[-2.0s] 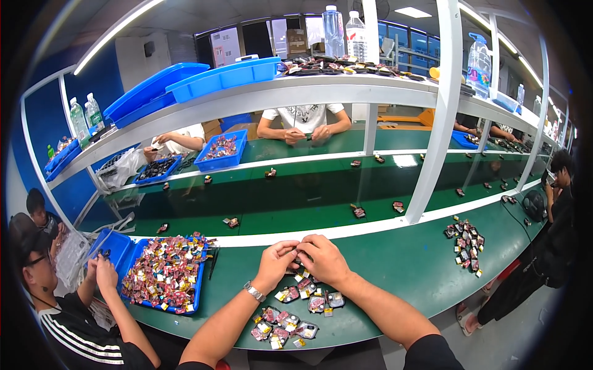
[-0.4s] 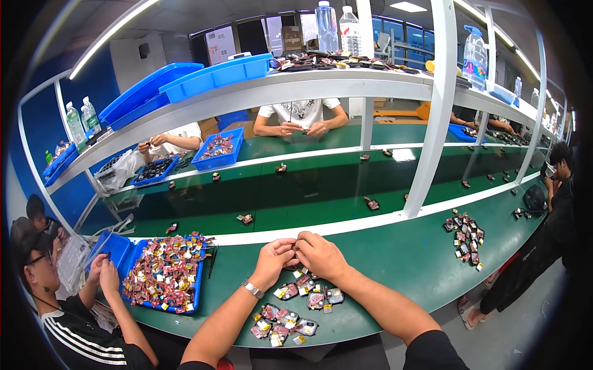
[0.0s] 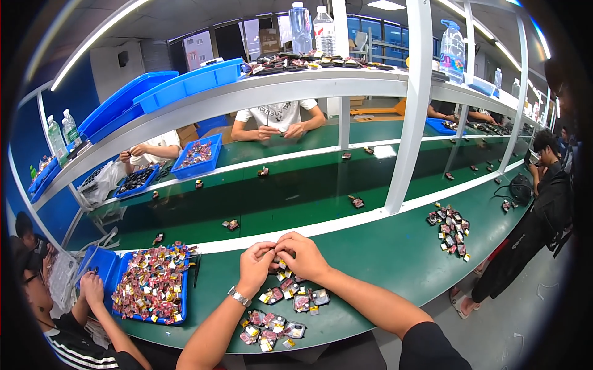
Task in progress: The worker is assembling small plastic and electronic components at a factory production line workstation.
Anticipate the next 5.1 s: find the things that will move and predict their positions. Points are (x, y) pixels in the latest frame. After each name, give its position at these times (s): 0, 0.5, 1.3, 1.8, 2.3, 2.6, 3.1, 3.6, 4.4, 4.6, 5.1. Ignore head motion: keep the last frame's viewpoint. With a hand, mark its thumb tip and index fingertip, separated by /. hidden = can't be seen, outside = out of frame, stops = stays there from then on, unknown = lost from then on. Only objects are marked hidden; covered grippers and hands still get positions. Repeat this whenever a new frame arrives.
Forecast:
black plastic shell with red circuit board: (276, 253) (294, 220) stops
black plastic shell with red circuit board: (357, 202) (332, 219) (273, 257) (275, 255) (276, 255) (275, 255) (272, 254) stops
left hand: (274, 252)/(276, 245) (255, 246)/(259, 239) (273, 251)/(281, 243) (279, 256)/(283, 241) (278, 254)/(283, 243) (276, 252)/(282, 244) (276, 252)/(280, 244) stops
right hand: (281, 252)/(281, 248) (343, 200)/(353, 192) (290, 262)/(278, 244) (289, 255)/(288, 251) (286, 257)/(285, 253) (284, 258)/(283, 254) (283, 259)/(279, 253) (283, 254)/(282, 246) stops

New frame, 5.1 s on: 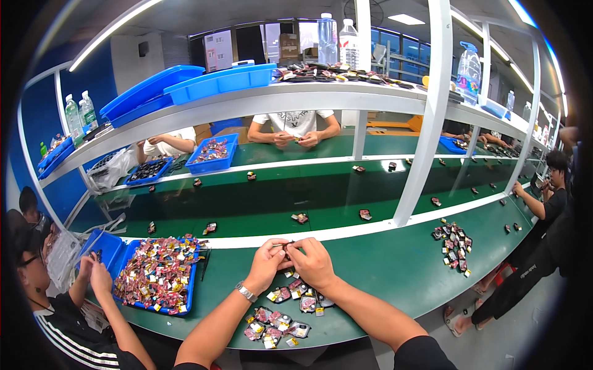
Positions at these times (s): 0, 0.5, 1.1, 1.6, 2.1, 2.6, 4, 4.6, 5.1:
black plastic shell with red circuit board: (365, 215) (365, 215) (354, 210) (288, 248) (286, 247) (360, 210) (387, 204) stops
black plastic shell with red circuit board: (287, 251) (322, 217) (341, 213) (341, 213) (341, 213) hidden (322, 223) (327, 218) (280, 245)
left hand: (284, 250)/(287, 243) (272, 241)/(273, 232) (267, 243)/(270, 238) (285, 252)/(290, 240) (278, 247)/(286, 239) (266, 241)/(269, 235) (271, 249)/(276, 246) (269, 243)/(274, 240) (280, 245)/(286, 236)
right hand: (294, 254)/(292, 249) (319, 220)/(322, 209) (347, 218)/(358, 199) (293, 256)/(294, 237) (295, 254)/(291, 241) (359, 208)/(361, 201) (319, 226)/(324, 213) (330, 223)/(333, 205) (288, 248)/(290, 241)

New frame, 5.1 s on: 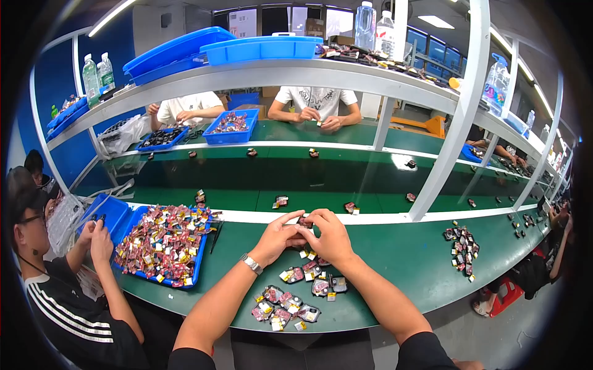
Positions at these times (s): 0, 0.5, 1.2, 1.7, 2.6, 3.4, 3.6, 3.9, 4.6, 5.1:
left hand: (297, 224)/(304, 215) (297, 226)/(302, 215) (300, 232)/(304, 227) (298, 232)/(303, 223) (297, 232)/(299, 228) (298, 231)/(302, 223) (297, 231)/(300, 223) (296, 230)/(298, 221) (296, 227)/(300, 219) (289, 220)/(290, 206)
right hand: (306, 228)/(308, 220) (309, 233)/(307, 227) (308, 241)/(308, 238) (306, 237)/(306, 233) (306, 238)/(304, 233) (307, 236)/(305, 231) (307, 236)/(303, 231) (304, 237)/(301, 230) (307, 232)/(307, 225) (299, 221)/(300, 208)

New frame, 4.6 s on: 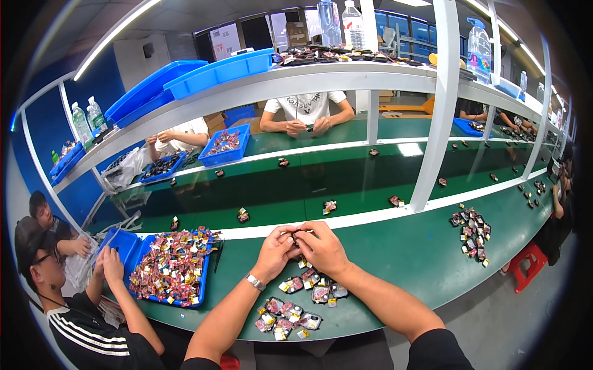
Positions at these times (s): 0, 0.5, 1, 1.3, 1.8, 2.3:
black plastic shell with red circuit board: (296, 239) (295, 231) (340, 208) (348, 205) (344, 205) (298, 238)
left hand: (292, 237)/(295, 229) (284, 231)/(285, 217) (276, 231)/(279, 225) (282, 232)/(286, 226) (282, 234)/(285, 228) (291, 235)/(300, 228)
right hand: (302, 241)/(301, 234) (295, 231)/(294, 218) (343, 196)/(349, 188) (386, 199)/(391, 194) (335, 210)/(345, 192) (304, 249)/(303, 239)

